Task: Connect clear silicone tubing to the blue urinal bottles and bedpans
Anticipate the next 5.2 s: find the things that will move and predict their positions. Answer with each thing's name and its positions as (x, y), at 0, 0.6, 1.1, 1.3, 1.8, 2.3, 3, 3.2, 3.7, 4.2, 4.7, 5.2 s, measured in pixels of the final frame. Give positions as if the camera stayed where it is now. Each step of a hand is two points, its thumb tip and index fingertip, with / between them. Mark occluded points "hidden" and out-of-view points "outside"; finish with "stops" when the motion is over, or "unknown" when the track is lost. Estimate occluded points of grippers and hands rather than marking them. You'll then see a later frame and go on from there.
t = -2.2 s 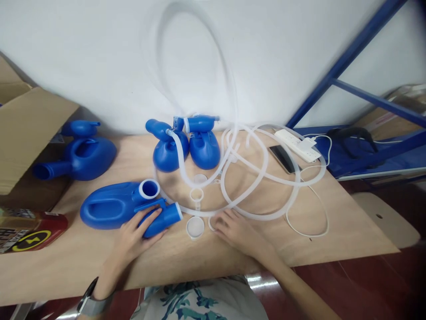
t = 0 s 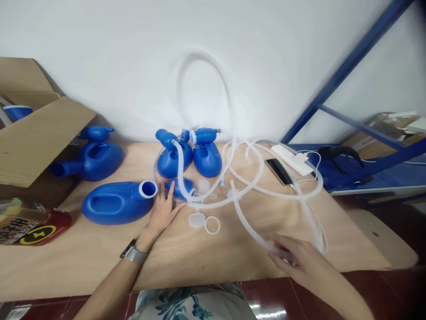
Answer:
blue urinal bottle with white neck: (118, 203) (118, 203) (118, 203) (119, 202) (119, 206) (126, 213) (129, 215) (133, 218) (136, 225) (144, 234) (149, 236) (151, 235)
clear corrugated tube with bottle cap: (283, 254) (343, 252) (325, 251) (266, 231) (234, 212) (219, 205) (213, 191) (220, 199) (233, 212) (229, 206) (226, 202) (213, 198)
left hand: (183, 202)/(172, 181) (186, 206)/(178, 184) (147, 222)/(146, 208) (139, 204)/(128, 173) (146, 204)/(146, 185) (154, 211)/(153, 195) (156, 215)/(164, 194) (161, 221)/(165, 197) (164, 235)/(166, 203) (139, 251)/(150, 215) (141, 252)/(152, 218) (141, 241)/(154, 216)
right hand: (268, 249)/(262, 242) (325, 246)/(325, 245) (319, 251)/(299, 238) (262, 236)/(250, 224) (235, 213)/(227, 209) (222, 206)/(215, 206) (218, 194)/(206, 188) (204, 205)/(182, 200) (176, 227)/(174, 202) (166, 242)/(173, 202) (156, 246)/(172, 208) (162, 232)/(161, 201)

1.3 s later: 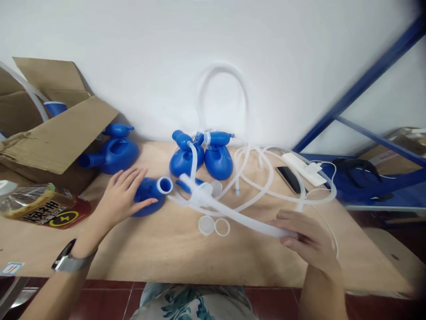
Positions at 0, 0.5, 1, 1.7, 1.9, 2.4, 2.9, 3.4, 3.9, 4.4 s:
blue urinal bottle with white neck: (136, 196) (135, 200) (141, 208) (144, 209) (148, 213) (150, 219) (157, 229) (161, 231) (163, 231) (158, 228)
clear corrugated tube with bottle cap: (286, 234) (259, 218) (245, 211) (242, 196) (255, 206) (262, 219) (263, 214) (260, 215) (251, 215) (247, 225)
left hand: (157, 199)/(148, 169) (161, 200)/(162, 182) (169, 208)/(168, 192) (171, 211)/(179, 191) (176, 217)/(180, 194) (179, 231)/(182, 201) (154, 244)/(164, 211) (156, 244)/(167, 214) (156, 235)/(168, 212) (157, 226)/(163, 215)
right hand: (281, 238)/(267, 226) (251, 214)/(242, 211) (239, 206)/(230, 207) (234, 196)/(221, 189) (219, 205)/(199, 198) (189, 224)/(189, 200) (182, 237)/(188, 200) (173, 240)/(187, 206) (178, 227)/(178, 197) (180, 222)/(184, 194)

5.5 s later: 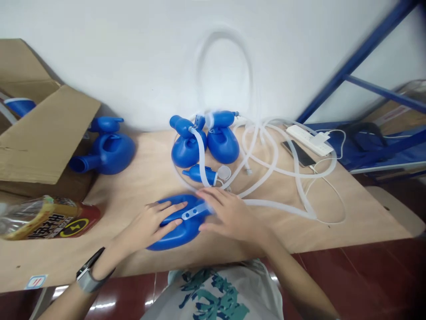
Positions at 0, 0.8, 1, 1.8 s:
clear corrugated tube with bottle cap: (286, 208) (288, 197) (287, 199) (286, 207)
left hand: (179, 220)/(187, 202) (190, 209)/(194, 210) stops
right hand: (196, 223)/(196, 190) (202, 204)/(200, 192) (193, 210)/(202, 197) (200, 203)/(203, 200)

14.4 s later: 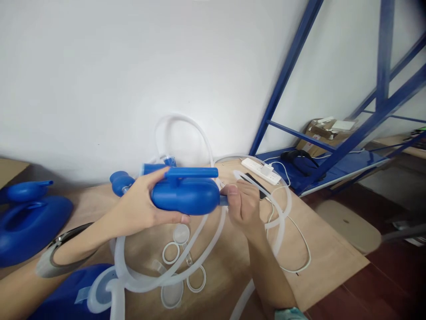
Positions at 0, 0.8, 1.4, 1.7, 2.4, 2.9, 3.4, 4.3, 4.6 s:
blue urinal receiver cup with handle: (185, 196) (177, 188) (180, 186) (180, 187) (185, 190) (189, 186) (187, 198) (152, 211) (164, 218)
white plastic rim ring: hidden hidden hidden hidden hidden hidden hidden (127, 217) (143, 229)
clear corrugated tube with bottle cap: (280, 238) (290, 232) (290, 234) (288, 233) (289, 232) (281, 218) (263, 216) (260, 289) (258, 285)
left hand: (188, 205)/(184, 176) (173, 195)/(176, 164) (174, 194)/(176, 165) (174, 194)/(178, 165) (163, 194)/(185, 174) (171, 184)/(192, 186) (171, 207)/(185, 208) (153, 223)/(144, 196) (164, 237)/(155, 205)
right hand: (229, 186)/(218, 201) (223, 186)/(212, 181) (226, 187)/(216, 199) (222, 184)/(214, 195) (215, 188)/(223, 203) (222, 181)/(224, 192) (205, 231)/(195, 210) (171, 234)/(171, 208) (170, 210)/(153, 211)

